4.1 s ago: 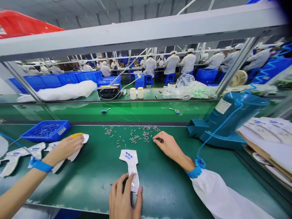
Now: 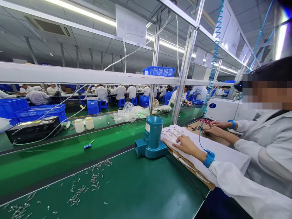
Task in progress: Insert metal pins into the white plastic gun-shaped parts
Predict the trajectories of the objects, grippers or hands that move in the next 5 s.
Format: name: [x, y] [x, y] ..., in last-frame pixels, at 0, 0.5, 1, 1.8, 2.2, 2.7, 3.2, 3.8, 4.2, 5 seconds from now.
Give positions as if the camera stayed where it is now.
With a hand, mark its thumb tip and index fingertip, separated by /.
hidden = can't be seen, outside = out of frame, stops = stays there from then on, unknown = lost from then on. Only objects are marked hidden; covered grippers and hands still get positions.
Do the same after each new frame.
white plastic gun-shaped part: [176, 141] [174, 142] [178, 150] hidden hidden hidden hidden hidden hidden hidden
right hand: [173, 144]/[177, 143] [174, 143]/[177, 140] [149, 170]/[147, 166] [108, 210]/[111, 213] [103, 206]/[104, 206] outside outside outside outside outside

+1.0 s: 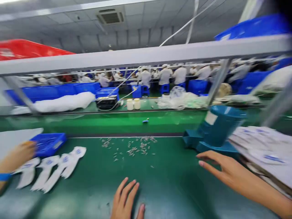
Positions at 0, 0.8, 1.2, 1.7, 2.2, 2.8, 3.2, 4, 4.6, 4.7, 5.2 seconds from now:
white plastic gun-shaped part: [74, 159] [74, 159] [70, 164] [104, 182] [121, 187] [119, 184] [119, 185] [119, 185] [121, 184] stops
left hand: [135, 202]/[137, 188] [103, 209]/[105, 195] [86, 179]/[75, 172] [117, 210]/[116, 190] outside/[137, 199] [133, 206]/[136, 204] [131, 205]/[133, 200] [130, 202]/[126, 187] [135, 204]/[129, 187] stops
right hand: [200, 161]/[196, 156] [153, 169]/[154, 173] [150, 165]/[150, 166] [148, 173]/[150, 177] [143, 191]/[144, 194] [133, 200]/[138, 212] [130, 200]/[132, 200] [129, 188]/[134, 197] [128, 187]/[133, 194] stops

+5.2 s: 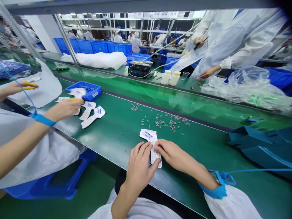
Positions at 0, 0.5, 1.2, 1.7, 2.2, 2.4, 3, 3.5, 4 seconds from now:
white plastic gun-shaped part: [152, 141] [152, 140] [153, 139] [152, 139] [155, 139] [159, 140] [160, 139] [157, 139] [156, 139]
right hand: [155, 146]/[157, 152] [155, 146]/[156, 152] [157, 145]/[157, 151] [156, 147]/[156, 152] [158, 144]/[157, 145] [183, 132]/[180, 129] [172, 145]/[170, 149] [159, 148]/[158, 152] [159, 149]/[158, 152]

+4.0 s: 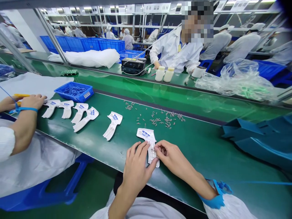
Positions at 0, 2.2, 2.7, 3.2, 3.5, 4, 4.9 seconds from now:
white plastic gun-shaped part: [150, 141] [237, 88] [273, 99] stops
white plastic gun-shaped part: [113, 124] [113, 124] [113, 124] [113, 124] [119, 125] [172, 146] [178, 145]
right hand: [156, 148]/[155, 152] [194, 97]/[194, 97] [182, 115]/[180, 112] [191, 122]/[186, 121] [192, 122]/[188, 123] [193, 127]/[188, 124] [191, 129]/[187, 126]

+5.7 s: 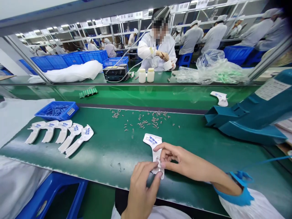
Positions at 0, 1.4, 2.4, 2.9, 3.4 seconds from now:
white plastic gun-shaped part: [156, 148] hidden [191, 96] stops
white plastic gun-shaped part: hidden [91, 144] [149, 146] [153, 148] [151, 148]
left hand: [156, 173]/[159, 166] [93, 153]/[92, 150] [155, 165]/[159, 165] [134, 157]/[135, 157] [135, 155]/[136, 150]

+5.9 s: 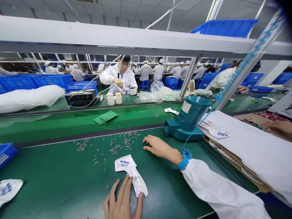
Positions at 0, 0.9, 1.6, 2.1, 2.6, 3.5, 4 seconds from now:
white plastic gun-shaped part: hidden [130, 171] [131, 170] [132, 169] [132, 169] [129, 170] [126, 128]
right hand: [146, 148]/[144, 144] [140, 183]/[140, 185] [139, 177]/[141, 182] [137, 177]/[138, 181] [137, 177]/[139, 182] [137, 181]/[138, 178] [126, 131]/[128, 131]

